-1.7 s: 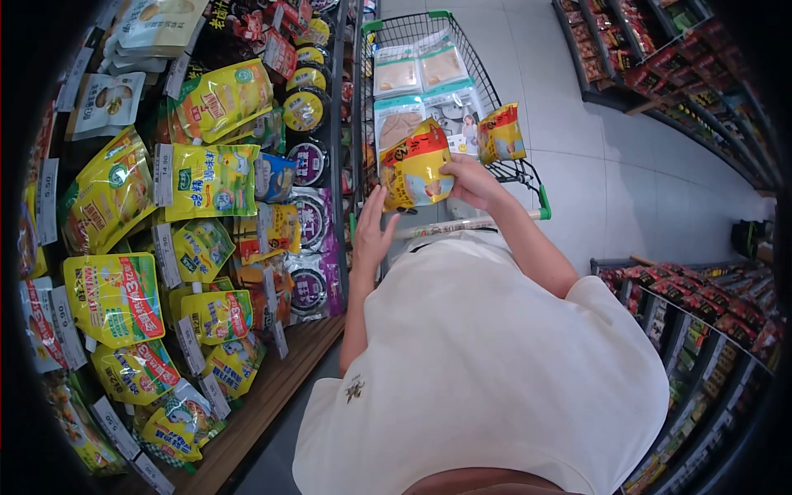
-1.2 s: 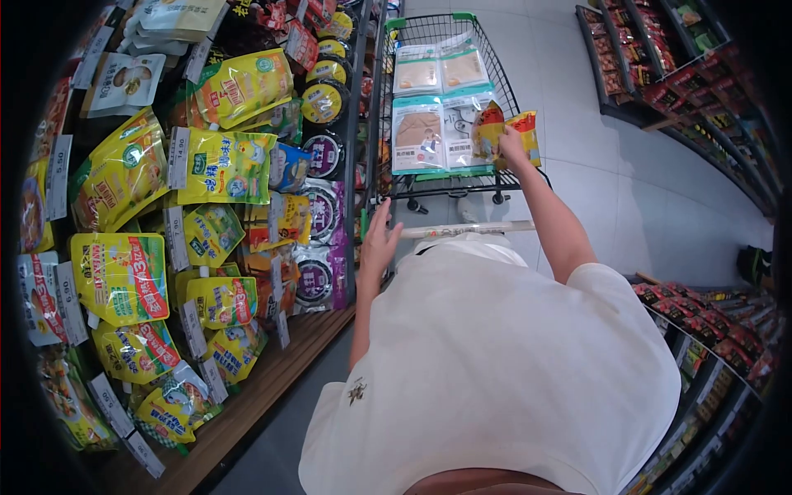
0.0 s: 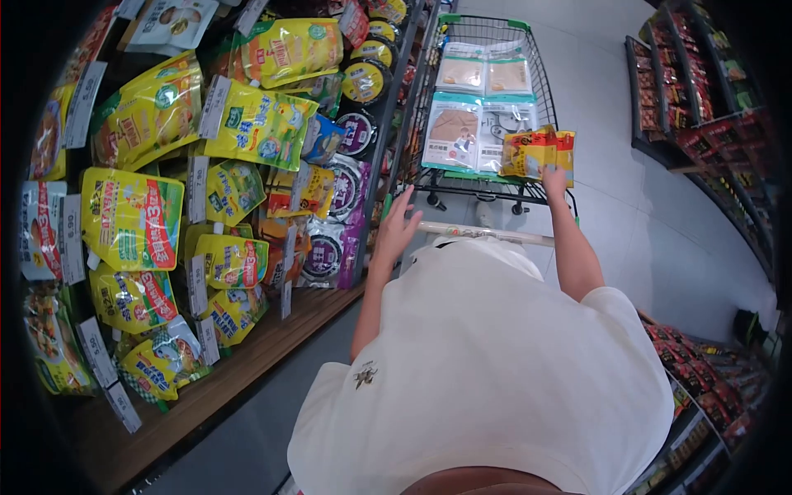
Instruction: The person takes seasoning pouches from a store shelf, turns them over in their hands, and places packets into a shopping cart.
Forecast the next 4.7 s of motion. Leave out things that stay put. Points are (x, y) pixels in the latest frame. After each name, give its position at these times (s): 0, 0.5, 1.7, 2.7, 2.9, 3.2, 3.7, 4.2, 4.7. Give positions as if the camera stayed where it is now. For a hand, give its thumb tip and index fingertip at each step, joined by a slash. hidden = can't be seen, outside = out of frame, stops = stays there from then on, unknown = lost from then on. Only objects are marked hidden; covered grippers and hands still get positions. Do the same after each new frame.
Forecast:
yellow seasoning pouch with red top: (304, 191) (304, 191) (300, 191) (346, 215) (366, 207) (416, 207) (435, 188) (493, 141) (503, 150)
left hand: (420, 214)/(411, 188) (368, 212)/(351, 196) (288, 207)/(293, 207) (329, 225)/(334, 222) (348, 227)/(348, 222) (401, 232)/(409, 217) (431, 223)/(433, 201) (389, 217)/(381, 202) (383, 224)/(373, 208)
right hand: (542, 167)/(551, 168) (515, 178)/(520, 164) (443, 202)/(436, 195) (439, 211)/(433, 204) (432, 209)/(428, 209) (427, 195)/(415, 201) (454, 189)/(451, 179) (501, 144)/(501, 135) (513, 155)/(510, 148)

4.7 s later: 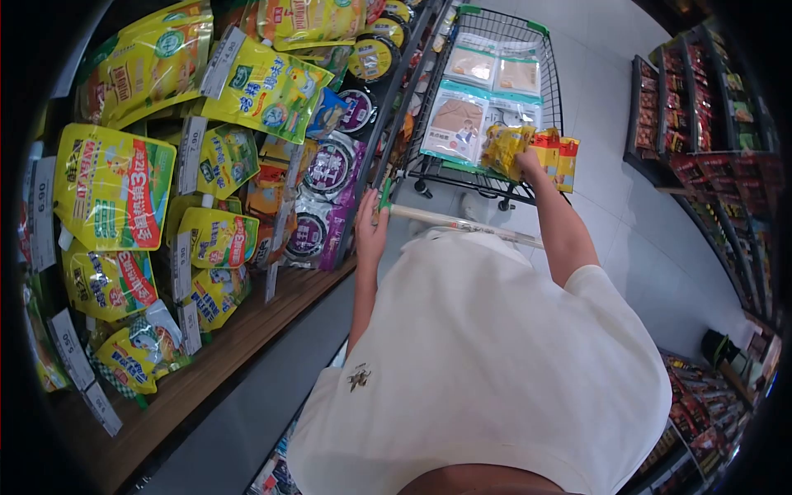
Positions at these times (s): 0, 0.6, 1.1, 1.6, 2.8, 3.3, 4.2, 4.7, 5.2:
orange soup seasoning pouch: (271, 235) (271, 235) (271, 235) (271, 235) (270, 257) (279, 243) (295, 221) (309, 219) (316, 219)
left hand: (384, 210)/(375, 192) (361, 205)/(350, 192) (345, 217)/(336, 208) unknown
right hand: (516, 155)/(513, 147) (514, 145)/(515, 143) (512, 149)/(510, 142) (513, 143)/(519, 138) (370, 193)/(355, 178) (376, 207)/(363, 192) (375, 215)/(365, 203) (379, 206)/(371, 195) (383, 200)/(374, 189)

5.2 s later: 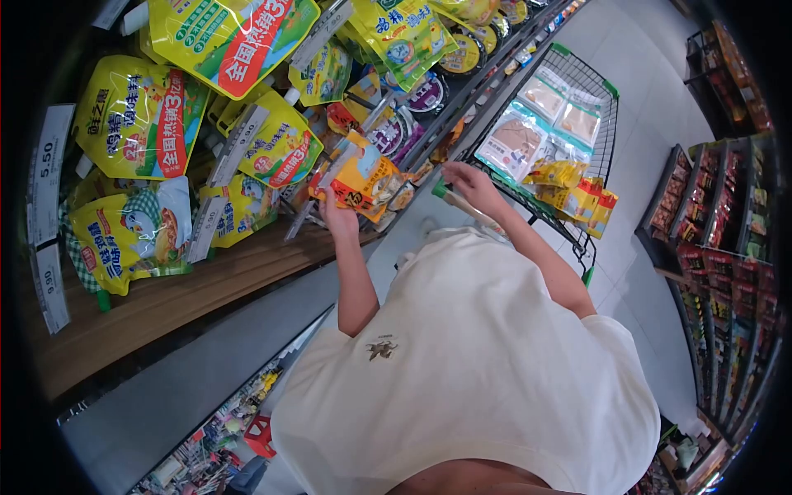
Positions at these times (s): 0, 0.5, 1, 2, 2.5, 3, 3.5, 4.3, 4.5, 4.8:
orange soup seasoning pouch: (363, 177) (373, 187) (392, 152) (384, 146) (423, 172) (445, 163) (477, 155) (472, 143) stops
left hand: (327, 188)/(328, 179) (342, 189)/(347, 183) (356, 150)/(364, 140) (401, 141)/(435, 134) (444, 167)/(496, 182) (435, 163)/(471, 159) (470, 191)/(468, 161) (472, 189)/(464, 156) stops
right hand: (454, 179)/(447, 167) (458, 178)/(451, 165) (465, 168)/(456, 159) (502, 184)/(474, 166) (496, 173)/(480, 154) (521, 158)/(512, 160) (552, 156)/(540, 153) (525, 197)/(521, 161) stops

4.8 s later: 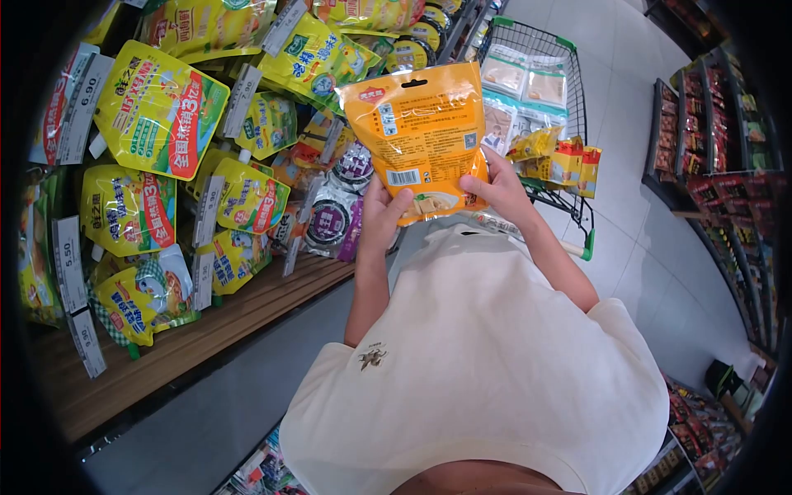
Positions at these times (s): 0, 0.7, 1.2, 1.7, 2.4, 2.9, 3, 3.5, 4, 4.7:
orange soup seasoning pouch: (420, 142) (422, 136) (421, 135) (424, 136) (426, 137) (427, 135) (427, 135) (422, 137) (438, 141) (433, 139)
right hand: (460, 180)/(455, 150) (471, 168)/(472, 132) (477, 162)/(484, 123) (481, 159)/(480, 127) (482, 158)/(479, 139) (482, 155)/(489, 148) (483, 154)/(487, 148) (480, 153)/(480, 142) (491, 159)/(490, 150) (486, 160)/(488, 152)

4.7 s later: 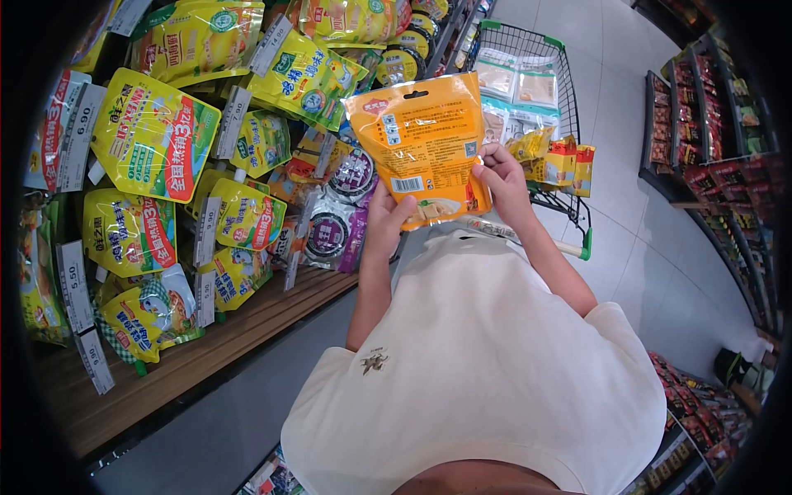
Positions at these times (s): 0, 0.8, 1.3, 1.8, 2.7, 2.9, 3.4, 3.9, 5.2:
orange soup seasoning pouch: (422, 150) (429, 153) (427, 151) (421, 150) (406, 154) (406, 156) (412, 159) (417, 159) (458, 169)
right hand: (475, 168)/(477, 159) (479, 172)/(475, 159) (478, 171)/(472, 159) (471, 166)/(477, 167) (461, 165)/(459, 152) (463, 165)/(459, 150) (467, 168)/(467, 158) (471, 171)/(474, 163) (482, 168)/(472, 155)

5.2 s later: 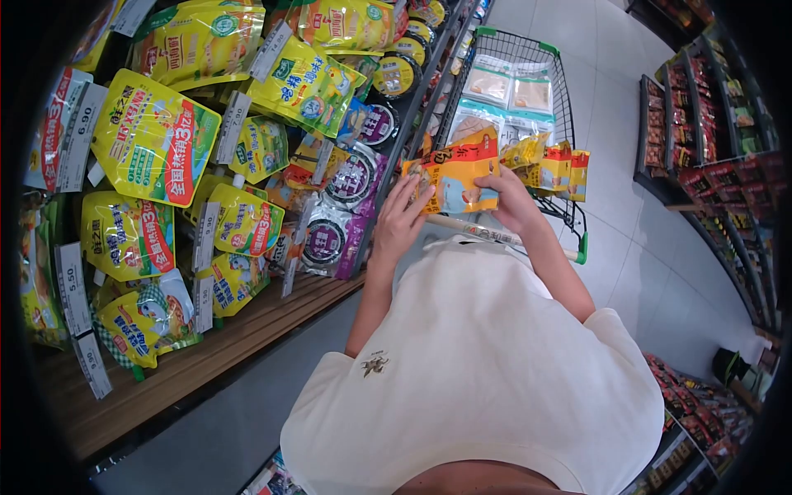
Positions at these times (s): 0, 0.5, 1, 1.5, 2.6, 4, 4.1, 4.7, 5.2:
orange soup seasoning pouch: (455, 176) (491, 132) (501, 163) stops
yellow seasoning pouch with red top: (314, 162) (314, 162) (314, 162) (314, 162) (310, 164) (353, 195) (360, 199) (408, 177) (352, 187)
left hand: (422, 215)/(430, 187) (416, 211)/(406, 185) (399, 232)/(386, 211) (398, 227)/(385, 205) (311, 195)/(310, 195) (335, 208)/(342, 212) (341, 212)/(346, 213) (354, 190)/(359, 184) (363, 150)/(386, 142)
right hand: (479, 174)/(469, 161) (502, 145)/(501, 129) (505, 168)/(503, 156) (510, 172)/(513, 164) (532, 171)/(538, 154) (480, 179)/(476, 169) (479, 179)/(473, 171) (475, 185)/(466, 180) (488, 186)/(479, 179)

